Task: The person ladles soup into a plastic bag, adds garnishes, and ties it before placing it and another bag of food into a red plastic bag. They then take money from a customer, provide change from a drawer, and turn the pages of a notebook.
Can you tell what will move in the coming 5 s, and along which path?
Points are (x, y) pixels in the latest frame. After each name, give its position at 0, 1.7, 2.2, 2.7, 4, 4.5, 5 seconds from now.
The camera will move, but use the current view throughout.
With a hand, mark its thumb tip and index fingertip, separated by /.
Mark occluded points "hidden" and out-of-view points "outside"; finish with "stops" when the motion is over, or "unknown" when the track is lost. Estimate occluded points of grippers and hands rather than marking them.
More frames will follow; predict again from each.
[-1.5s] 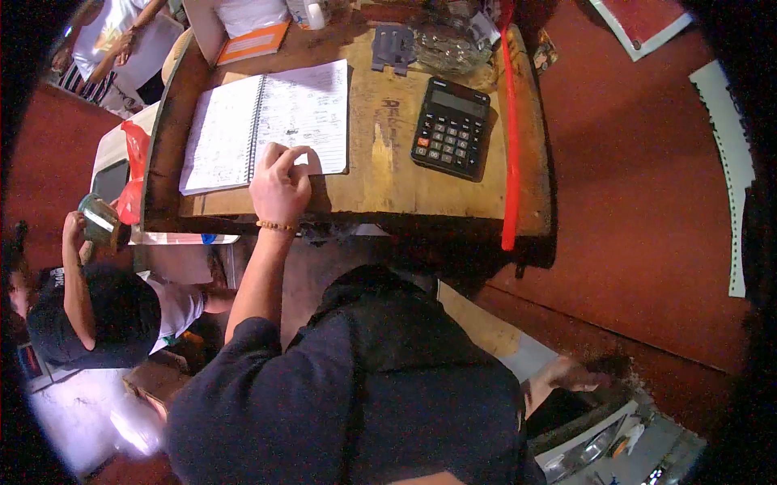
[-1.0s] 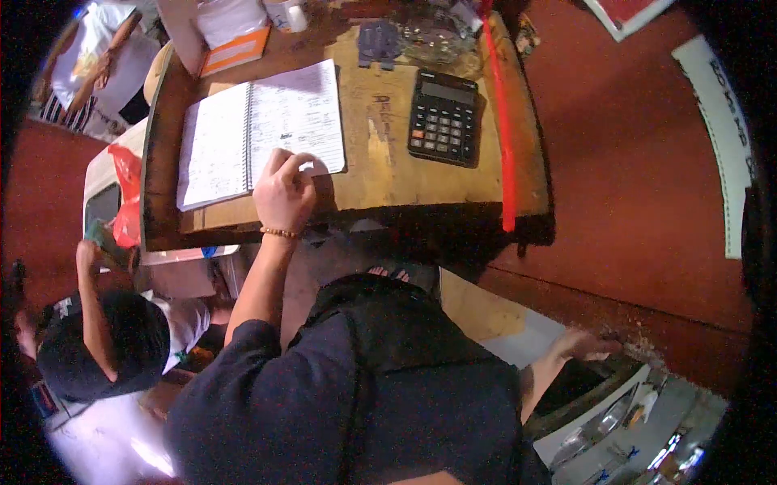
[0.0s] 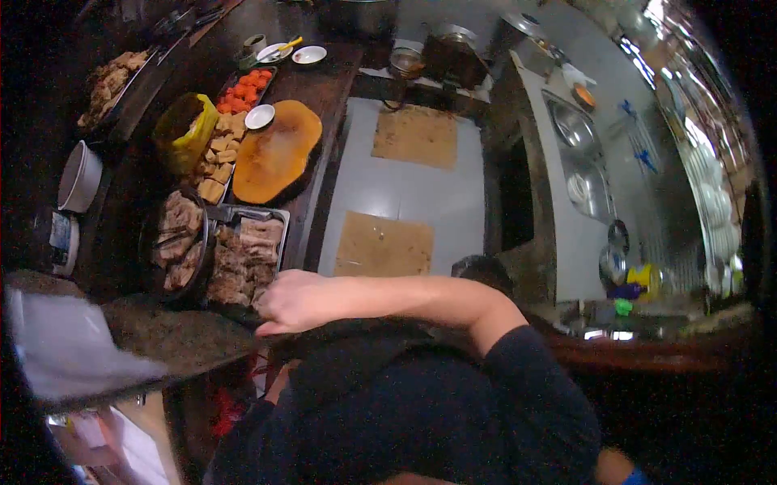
clear plastic bag: hidden outside outside (290, 2) (321, 12) (298, 13) (287, 16)
left hand: (318, 346)/(319, 338) (318, 54)/(317, 60) (298, 10)/(294, 14) (290, 11)/(286, 10) (305, 11)/(311, 18) (298, 15)/(299, 15) (296, 26)/(280, 16)
right hand: (268, 325)/(286, 312) outside outside (315, 1)/(309, 1) (310, 9)/(310, 10) (295, 11)/(296, 10) (311, 51)/(313, 51)

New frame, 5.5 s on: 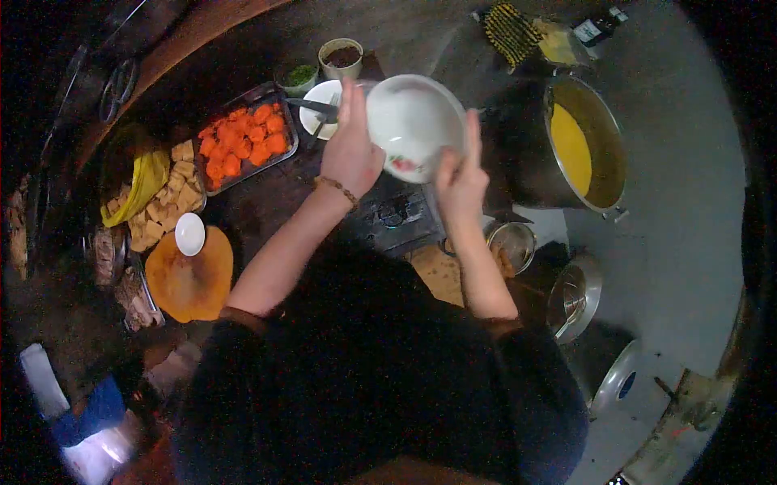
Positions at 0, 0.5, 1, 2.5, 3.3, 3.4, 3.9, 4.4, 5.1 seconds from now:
clear plastic bag: (368, 115) (368, 134) (349, 131) (514, 69) (523, 59) (524, 58) (539, 70) (575, 102) (579, 92)
white bowl with flower print: (415, 127) (365, 145) (350, 135) (518, 73) (532, 62) (534, 61) (551, 73) (586, 106) (592, 95)
long-handled metal ladle: hidden hidden hidden (621, 141) (639, 163) (646, 170) (634, 155) (662, 188) (648, 160)
left hand: (371, 146)/(363, 86) (370, 200)/(368, 182) (336, 150)/(335, 137) (515, 46)/(505, 54) unknown
right hand: (449, 148)/(475, 113) (396, 155)/(392, 153) (351, 149)/(349, 128) (664, 158)/(659, 158) (683, 193)/(678, 198) (685, 204)/(680, 211) (672, 178)/(664, 183) (719, 277)/(707, 279) (674, 188)/(670, 187)

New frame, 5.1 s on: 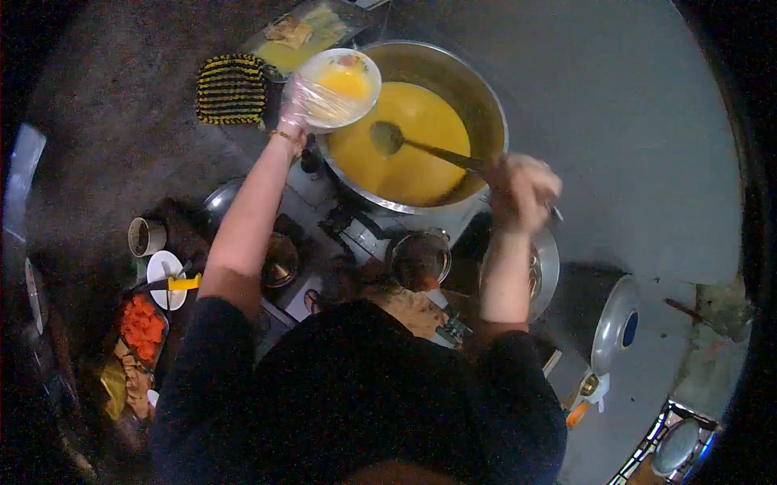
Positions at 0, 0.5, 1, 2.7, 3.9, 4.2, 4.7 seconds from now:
clear plastic bag: (330, 92) (317, 118) (369, 104) (272, 194) (153, 342) (142, 325) (139, 317)
white bowl with flower print: (339, 89) (326, 115) (376, 102) (272, 192) (151, 340) (140, 323) (137, 315)
long-handled metal ladle: (443, 154) (505, 159) (543, 147) (410, 151) (327, 141) stops
small garnish spoon: hidden hidden hidden hidden (142, 244) (144, 241) (123, 280)
left hand: (297, 71)/(314, 72) (291, 93)/(301, 96) (350, 80)/(362, 82) (233, 180)/(253, 167) (139, 349)/(139, 336) (129, 330)/(131, 319) (125, 323)/(126, 312)
right hand: (525, 179)/(521, 175) (662, 261)/(633, 273) (664, 389)/(649, 370) (404, 164)/(425, 172) (137, 238)/(141, 236) (142, 230)/(144, 234) (125, 278)/(121, 277)

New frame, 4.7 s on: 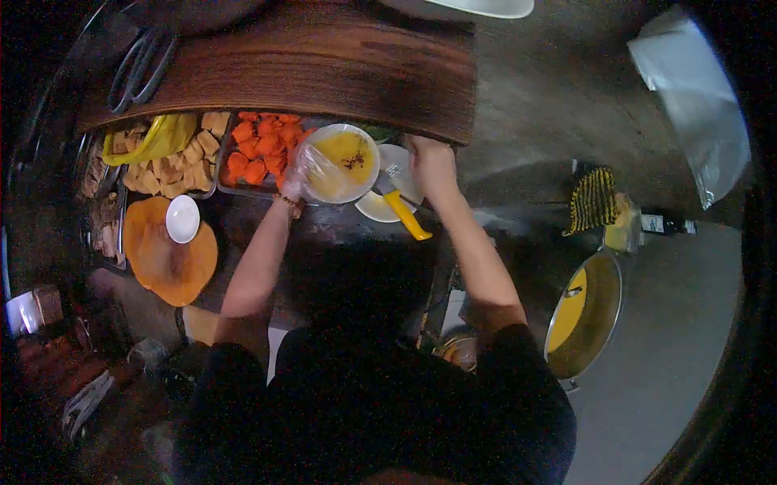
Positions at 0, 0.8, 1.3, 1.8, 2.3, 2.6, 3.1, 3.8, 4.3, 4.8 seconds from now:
clear plastic bag: (334, 165) (314, 162) (320, 239) (321, 303) (311, 297) (299, 320) (302, 305) (300, 293) (290, 306) (298, 290)
white bowl with flower print: (340, 164) (321, 159) (332, 238) (329, 294) (318, 277) stops
small garnish spoon: (406, 141) (384, 137) hidden hidden hidden hidden hidden hidden hidden hidden
left hand: (314, 145)/(317, 133) (294, 144)/(298, 132) (315, 203)/(333, 197) (311, 270)/(328, 274) (323, 282)/(309, 262) (308, 302)/(308, 289) (321, 294)/(306, 273) (325, 279)/(328, 272) (312, 309)/(300, 281) (321, 281)/(329, 277)
right hand: (413, 146)/(409, 136) (406, 138)/(405, 131) (316, 180)/(309, 180) (345, 281)/(349, 279) (307, 255)/(312, 261) (331, 281)/(324, 257) (298, 294)/(290, 285) (310, 277)/(309, 266) (310, 290)/(300, 277) (321, 273)/(316, 269)

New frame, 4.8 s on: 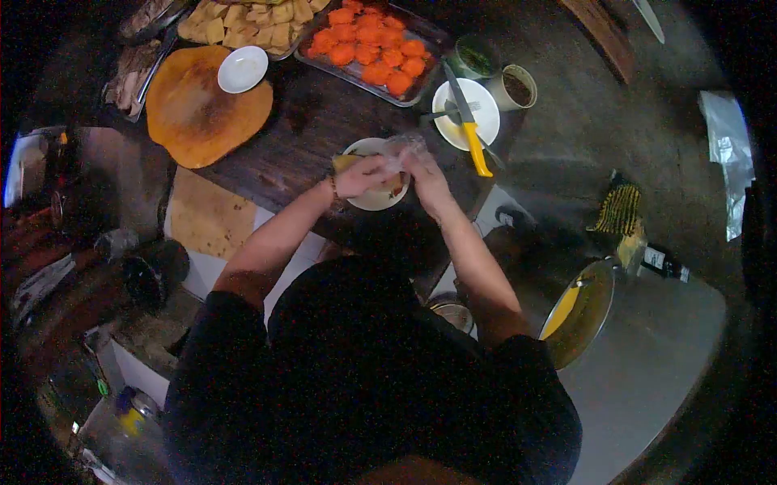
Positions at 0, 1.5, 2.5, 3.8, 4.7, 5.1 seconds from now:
clear plastic bag: (382, 161) (350, 185) (306, 121) (318, 127) stops
clear plastic bag: hidden hidden (736, 176) (482, 385) (495, 349) (446, 317)
left hand: (392, 171)/(396, 172) (344, 187)/(363, 180) (368, 130)/(372, 107) (526, 365)/(524, 361) (485, 360)/(478, 356) (433, 333)/(429, 330)
right hand: (405, 157)/(397, 153) (373, 208)/(371, 182) (721, 187)/(714, 182) (490, 388)/(490, 385) (477, 365)/(477, 358) (430, 342)/(430, 335)

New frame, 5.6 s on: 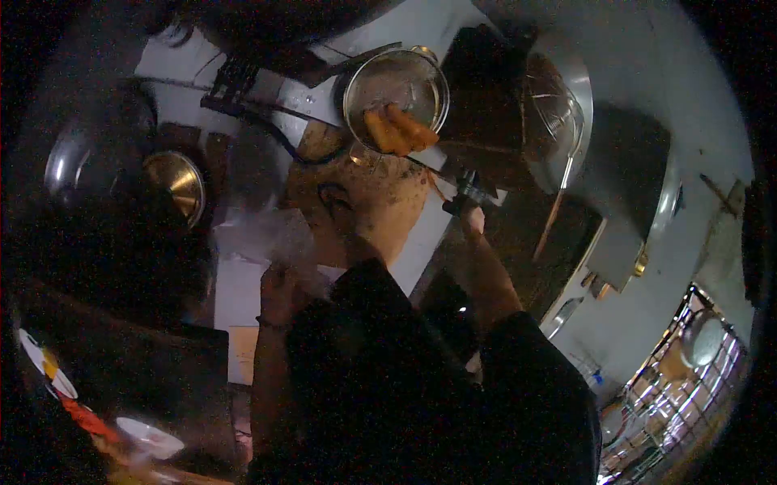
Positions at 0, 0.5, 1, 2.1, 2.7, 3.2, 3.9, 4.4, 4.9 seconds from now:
clear plastic bag: (270, 240) (266, 258) (264, 240) (281, 238) (289, 236) (290, 235) (277, 220) (297, 247) (317, 248)
left hand: (298, 268)/(296, 262) (276, 278)/(278, 271) (277, 262)/(274, 258) (276, 263)/(273, 259) (277, 263)/(273, 259) (278, 264)/(275, 259) (283, 244)/(282, 237) (265, 272)/(260, 263) (296, 281)/(288, 260)
right hand: (460, 198)/(463, 200) (459, 196)/(462, 198) (460, 198)/(462, 203) (463, 202)/(468, 208) (463, 202)/(462, 204) (466, 203)/(469, 204) (304, 241)/(303, 224) (343, 233)/(341, 230) (378, 172)/(375, 162)

